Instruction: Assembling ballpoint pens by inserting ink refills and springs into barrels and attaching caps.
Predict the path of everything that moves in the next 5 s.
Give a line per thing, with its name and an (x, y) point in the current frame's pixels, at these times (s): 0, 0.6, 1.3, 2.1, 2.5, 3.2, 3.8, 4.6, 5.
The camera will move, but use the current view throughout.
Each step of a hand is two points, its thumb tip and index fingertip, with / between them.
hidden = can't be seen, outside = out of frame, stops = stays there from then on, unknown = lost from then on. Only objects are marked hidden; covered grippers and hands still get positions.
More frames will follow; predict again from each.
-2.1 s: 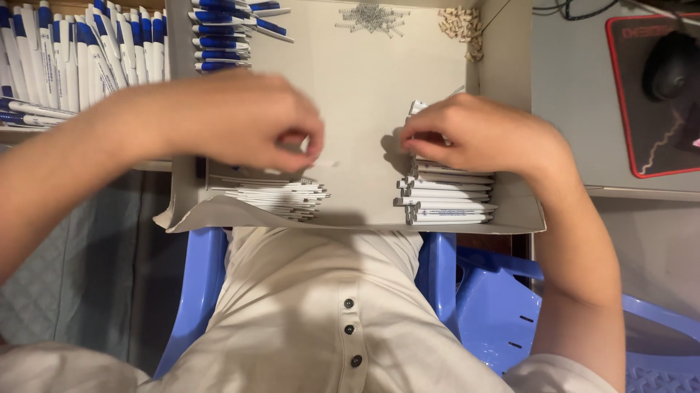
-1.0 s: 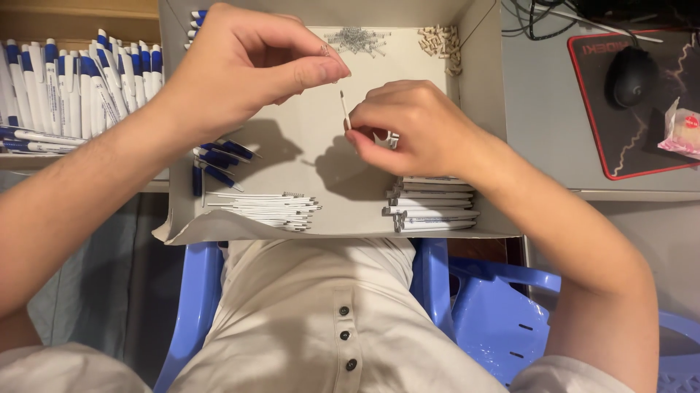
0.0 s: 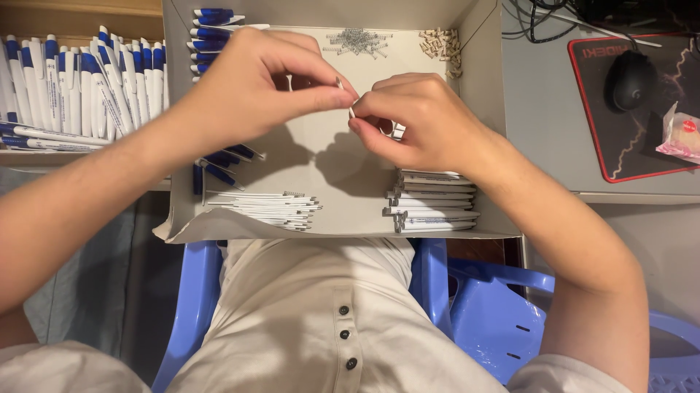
thin white ink refill: (351, 112) (349, 106) (339, 77) (308, 76) (289, 71) (327, 101) (337, 108) hidden hidden
small metal spring: (340, 84) (335, 77) (322, 44) (333, 64) (322, 64) hidden hidden hidden hidden
white printed pen barrel: hidden hidden hidden hidden hidden (374, 105) (368, 109) (361, 119) (356, 120)
left hand: (350, 98)/(352, 97) (350, 109)/(349, 106) (339, 83)/(336, 74) (296, 77)/(325, 65) (303, 67)/(310, 78) (320, 104)/(324, 105) (329, 114)/(344, 87) (195, 73)/(205, 86) (252, 90)/(246, 80)
right hand: (355, 119)/(362, 128) (354, 114)/(356, 121) (366, 105)/(361, 107) (406, 121)/(402, 129) (398, 113)/(398, 108) (366, 111)/(362, 96) (362, 115)/(360, 101) (359, 118)/(368, 102) (360, 117)/(362, 103)

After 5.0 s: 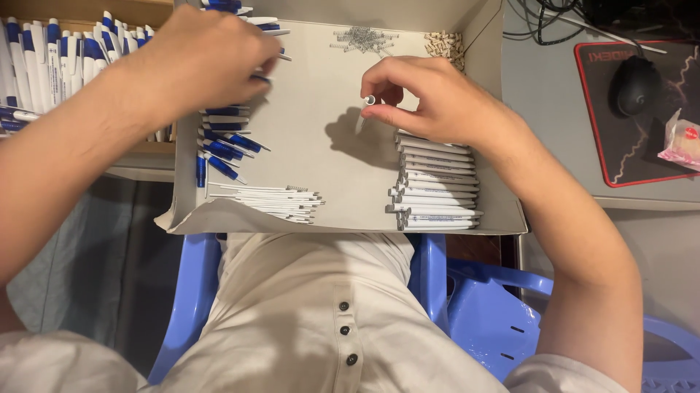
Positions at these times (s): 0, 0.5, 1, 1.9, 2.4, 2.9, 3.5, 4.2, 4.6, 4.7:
blue pen cap with white clip: (260, 76) (323, 129) (323, 126) (324, 130) (321, 132) (320, 132) (316, 131) (320, 132) (320, 136) (320, 137)
small beige plastic pen part: hidden hidden hidden hidden (383, 58) (380, 88) (371, 99) hidden hidden hidden
left hand: (258, 81)/(252, 71) (315, 132)/(356, 112) (314, 133)/(356, 104) (320, 137)/(364, 106) (319, 138)/(364, 106) (320, 142)/(364, 107) (314, 141)/(364, 103) (319, 141)/(373, 102) (317, 146)/(370, 105) (317, 147)/(371, 106)
right hand: (368, 112)/(371, 97) (370, 120)/(367, 109) (369, 122)/(367, 107) (440, 57)/(445, 60) (391, 59)/(390, 60) (385, 92)/(378, 95) (376, 101)/(367, 100) (372, 103)/(365, 104) (369, 111)/(358, 106) (369, 113)/(358, 110)

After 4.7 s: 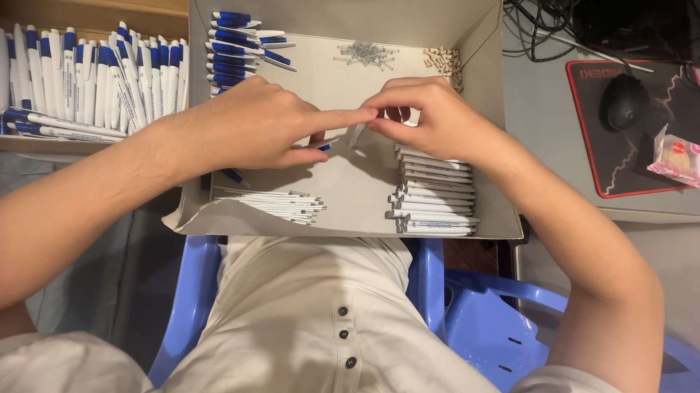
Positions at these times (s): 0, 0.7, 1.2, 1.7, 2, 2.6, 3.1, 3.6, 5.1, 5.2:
white printed pen barrel: (358, 131) (359, 131) (359, 131) (359, 132) (358, 133) (357, 135) (362, 137) (362, 137) (367, 105) (363, 114)
blue pen cap with white clip: (323, 145) (326, 142) (332, 154) (335, 156) (342, 115) (365, 120) (354, 111) (358, 113) (306, 102) (309, 109)
left hand: (320, 154)/(372, 116) (322, 154)/(376, 107) (328, 168)/(371, 118) (341, 168)/(366, 117) (343, 138)/(336, 110) (361, 121)/(363, 115) (355, 122)/(369, 110) (348, 119)/(368, 109) (317, 110)/(319, 115) (316, 117)/(322, 118)
right hand: (370, 122)/(360, 119) (368, 127)/(363, 124) (367, 129)/(364, 126) (369, 131)/(364, 125) (369, 131)/(361, 119) (368, 135)/(359, 126) (368, 131)/(368, 127) (367, 133)/(371, 127) (409, 122)/(401, 111) (405, 128)/(398, 121)

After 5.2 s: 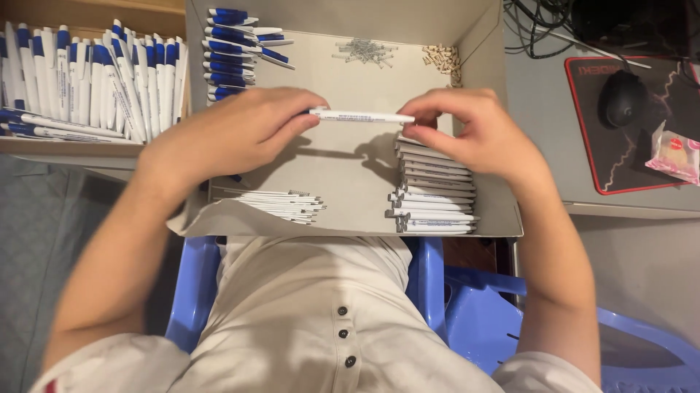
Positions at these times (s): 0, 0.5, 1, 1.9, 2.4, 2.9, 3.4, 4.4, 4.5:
white printed pen barrel: (364, 117) (366, 122) (363, 126) (364, 126) (365, 129) stops
blue pen cap with white clip: (310, 112) (308, 121) (310, 126) (312, 131) (312, 130) (312, 132) (310, 134) stops
left hand: (317, 120)/(323, 121) (327, 132)/(335, 117) (331, 133)/(331, 123) (336, 139)/(332, 128) (333, 133)/(333, 129) (334, 133)/(331, 134) (334, 142)/(328, 129) (332, 150)/(331, 133) (332, 148)/(332, 134)
right hand: (406, 131)/(400, 123) (410, 129)/(406, 128) (411, 124)/(409, 136) (407, 126)/(405, 129) (406, 130)/(402, 131) (405, 132)/(405, 131) (404, 131)/(402, 134) stops

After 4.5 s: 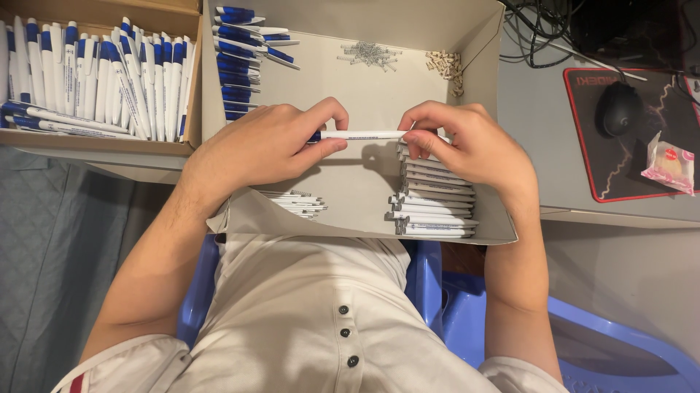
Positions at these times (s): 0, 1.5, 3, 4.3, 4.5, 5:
left hand: (336, 147)/(336, 133) (335, 137)/(336, 143) (335, 135)/(328, 149) (341, 151)/(333, 147) (340, 151)/(334, 145) (341, 143)/(334, 155)
right hand: (408, 133)/(401, 135) (405, 136)/(392, 142) (403, 151)/(397, 147) (403, 145)/(402, 157) (404, 139)/(407, 164) (403, 153)/(406, 155)

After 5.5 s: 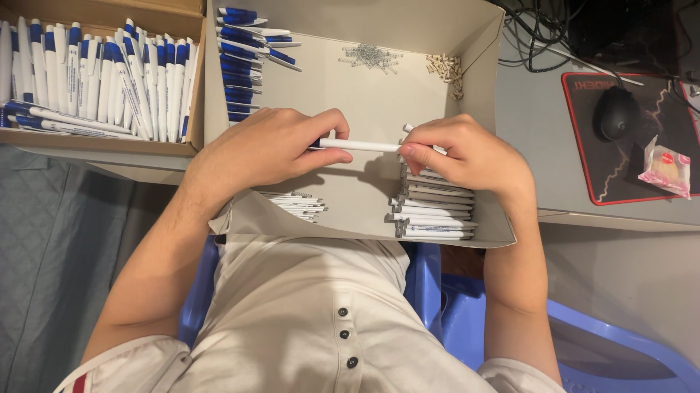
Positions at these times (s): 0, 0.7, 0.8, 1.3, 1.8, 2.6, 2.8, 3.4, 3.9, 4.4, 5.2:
white printed pen barrel: (365, 145) (368, 142) (368, 141) (365, 145) (331, 115) hidden hidden hidden hidden hidden hidden
blue pen cap with white clip: (315, 143) (317, 143) (317, 140) (316, 141) (240, 79) hidden hidden hidden hidden hidden hidden
thin white ink refill: hidden hidden hidden hidden hidden hidden hidden hidden hidden (304, 181) (410, 142)
left hand: (341, 156)/(333, 144) (344, 152)/(341, 147) (343, 150)/(340, 145) (343, 151)/(347, 143) (277, 98)/(278, 80) (169, 38)/(121, 60) (183, 30)/(153, 43) (282, 196)/(282, 193) (282, 192)/(279, 190) (301, 187)/(294, 184) (416, 133)/(413, 130)
right hand: (402, 146)/(412, 171) (403, 145)/(406, 161) (404, 143)/(407, 163) (404, 147)/(415, 173) (402, 162)/(404, 164) (404, 163)/(400, 167) (412, 161)/(400, 166) (416, 164)/(411, 167) (415, 163)/(412, 167) (410, 161)/(403, 166) (403, 163)/(402, 169)

